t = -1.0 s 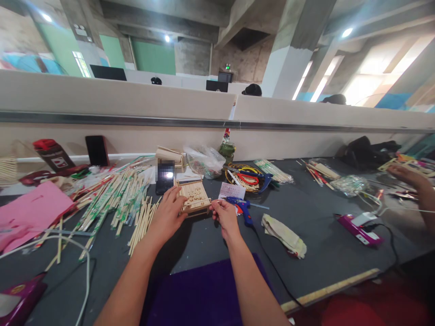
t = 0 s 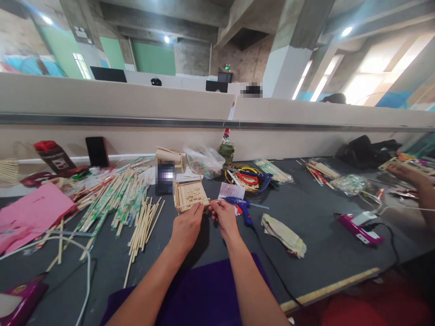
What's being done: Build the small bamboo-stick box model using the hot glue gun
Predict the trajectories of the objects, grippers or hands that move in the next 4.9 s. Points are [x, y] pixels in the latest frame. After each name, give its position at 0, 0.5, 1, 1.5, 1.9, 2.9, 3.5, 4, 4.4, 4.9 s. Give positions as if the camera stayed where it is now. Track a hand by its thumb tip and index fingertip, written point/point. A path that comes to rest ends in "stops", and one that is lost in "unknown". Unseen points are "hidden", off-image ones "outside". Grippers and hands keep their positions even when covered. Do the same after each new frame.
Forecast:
short bamboo stick: [206, 206] [206, 205] [205, 203] [203, 204] [204, 204] [201, 205] [187, 199] [188, 199] [186, 199] [184, 198]
left hand: [196, 215]/[203, 206] [197, 213]/[203, 207] [196, 213]/[201, 207] [195, 212]/[200, 206] [197, 211]/[201, 207] [199, 209]/[199, 208] [185, 202]/[186, 206] [185, 202]/[186, 208] [184, 202]/[185, 207] [181, 201]/[183, 206]
right hand: [211, 202]/[211, 204] [210, 202]/[211, 204] [210, 204]/[210, 200] [210, 204]/[207, 202] [212, 204]/[208, 204] [207, 206]/[202, 206] [240, 193]/[237, 191] [267, 181]/[273, 184] [258, 183]/[264, 189] [256, 182]/[264, 188]

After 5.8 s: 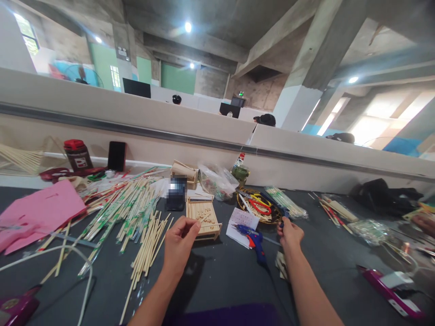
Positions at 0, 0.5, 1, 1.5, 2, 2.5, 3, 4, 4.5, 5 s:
short bamboo stick: [203, 219] [202, 219] [203, 220] [203, 218] [204, 219] [204, 218] [201, 219] [202, 219] [201, 218] [184, 208]
blue-handled pliers: [277, 208] [282, 215] [280, 210] [280, 208] [276, 216] [237, 188] [226, 187] [226, 193] stops
red and yellow scissors: [259, 205] [259, 205] [259, 205] [259, 205] [259, 205] [259, 205] [259, 205] [256, 201] [266, 201] [223, 224]
left hand: [200, 223]/[200, 229] [200, 223]/[199, 229] [200, 224]/[199, 229] [200, 223]/[199, 228] [201, 223]/[200, 229] [200, 223]/[199, 228] [199, 222]/[199, 229] [201, 224]/[201, 231] [198, 222]/[199, 230] [182, 215]/[182, 218]
right hand: [283, 213]/[287, 222] [286, 226]/[288, 231] [283, 220]/[280, 223] [286, 225]/[285, 221] [295, 234]/[289, 228] [256, 201]/[253, 195] [241, 198]/[238, 195] [260, 206]/[257, 197] [273, 206]/[272, 194] [214, 234]/[231, 207]

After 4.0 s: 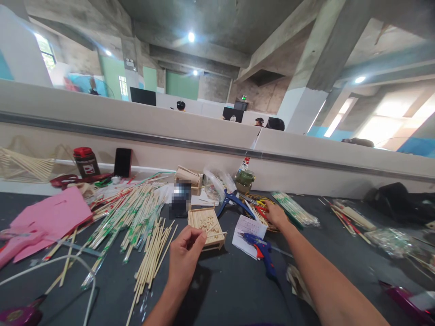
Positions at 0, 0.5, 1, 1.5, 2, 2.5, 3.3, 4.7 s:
short bamboo stick: [207, 228] [206, 228] [188, 217] [187, 219] [193, 229] [198, 229] [209, 237] [212, 235]
red and yellow scissors: [262, 208] [273, 209] [224, 258] [200, 254] [204, 256] [209, 255] [228, 265] [234, 269]
left hand: [206, 233]/[206, 241] [203, 232]/[204, 240] [186, 225]/[186, 227] [182, 227]/[183, 229] [190, 234]/[191, 235] [193, 236]/[195, 237] [207, 239]/[210, 248] [205, 239]/[209, 245]
right hand: [267, 213]/[263, 203] [282, 214]/[280, 201] [220, 246]/[237, 216] [209, 260]/[213, 231] [204, 264]/[211, 236] [204, 263]/[211, 234] [218, 271]/[218, 250] [218, 273]/[214, 264]

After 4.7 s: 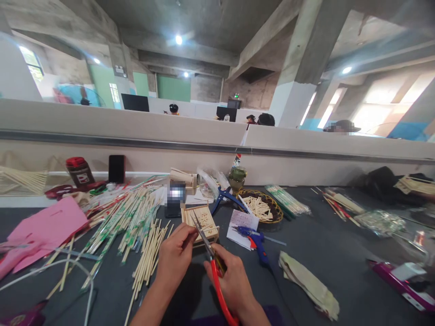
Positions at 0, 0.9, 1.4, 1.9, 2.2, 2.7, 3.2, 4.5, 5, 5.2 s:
left hand: [195, 234]/[199, 239] [197, 234]/[199, 238] [195, 232]/[197, 236] [196, 235]/[199, 241] [196, 236]/[200, 243] [198, 239]/[202, 246] [198, 238]/[203, 244] [201, 238]/[204, 245] stops
right hand: [209, 264]/[206, 257] [208, 268]/[206, 259] [209, 265]/[207, 262] [212, 266]/[207, 261] [215, 268]/[206, 255] [207, 267]/[207, 260] [208, 264]/[208, 264] [221, 273]/[211, 256] [216, 266]/[211, 260] [215, 262]/[210, 260]

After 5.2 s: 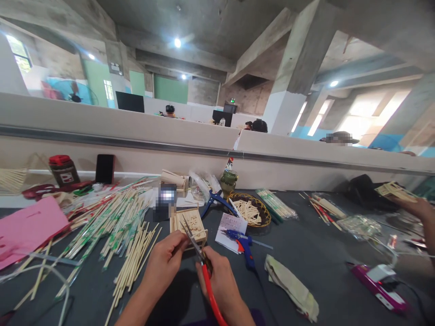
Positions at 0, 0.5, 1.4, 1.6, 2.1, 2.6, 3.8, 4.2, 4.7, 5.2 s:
short bamboo stick: [192, 237] [191, 236] [194, 239] [193, 237] [192, 238] [192, 238] [193, 239] [192, 236] [187, 232] [184, 232]
red and yellow scissors: [202, 258] [201, 257] [203, 259] [201, 258] [202, 258] [203, 258] [205, 259] [204, 256] [203, 256] [261, 221]
left hand: [188, 241]/[193, 247] [189, 241]/[192, 248] [192, 241]/[193, 250] [190, 240]/[192, 247] [189, 240]/[192, 249] [190, 242]/[191, 250] [191, 241]/[191, 251] [191, 241]/[192, 250] [187, 236]/[189, 242] [183, 234]/[185, 239]
right hand: [201, 266]/[196, 264] [202, 266]/[197, 262] [198, 267]/[198, 264] [198, 265]/[198, 263] [197, 267]/[198, 259] [198, 269]/[198, 262] [197, 269]/[200, 261] [199, 266]/[200, 266] [200, 271]/[201, 254] [259, 223]/[263, 212]

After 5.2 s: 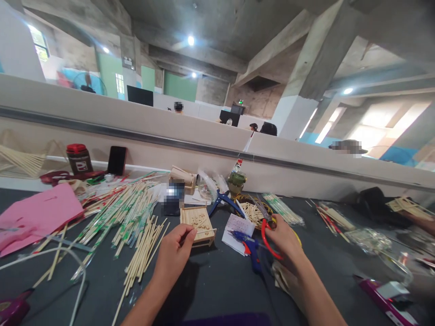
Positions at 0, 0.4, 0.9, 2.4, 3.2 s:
short bamboo stick: [196, 228] hidden hidden [203, 230] [193, 240]
red and yellow scissors: [270, 225] [265, 217] stops
left hand: [196, 231]/[197, 236] [194, 231]/[195, 235] [196, 234]/[199, 236] [200, 233]/[205, 234] [195, 230]/[194, 222]
right hand: [268, 226]/[272, 216] [260, 217]/[263, 211] [232, 216]/[228, 203] [224, 229]/[217, 226] [229, 225]/[227, 223]

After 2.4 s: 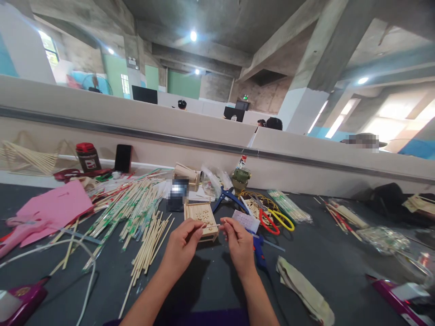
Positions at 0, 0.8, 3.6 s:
short bamboo stick: [206, 225] [196, 235] [176, 221]
left hand: [202, 228]/[208, 229] [198, 225]/[197, 217] [167, 210]/[163, 210]
right hand: [227, 224]/[220, 221] [232, 221]/[230, 218] unknown

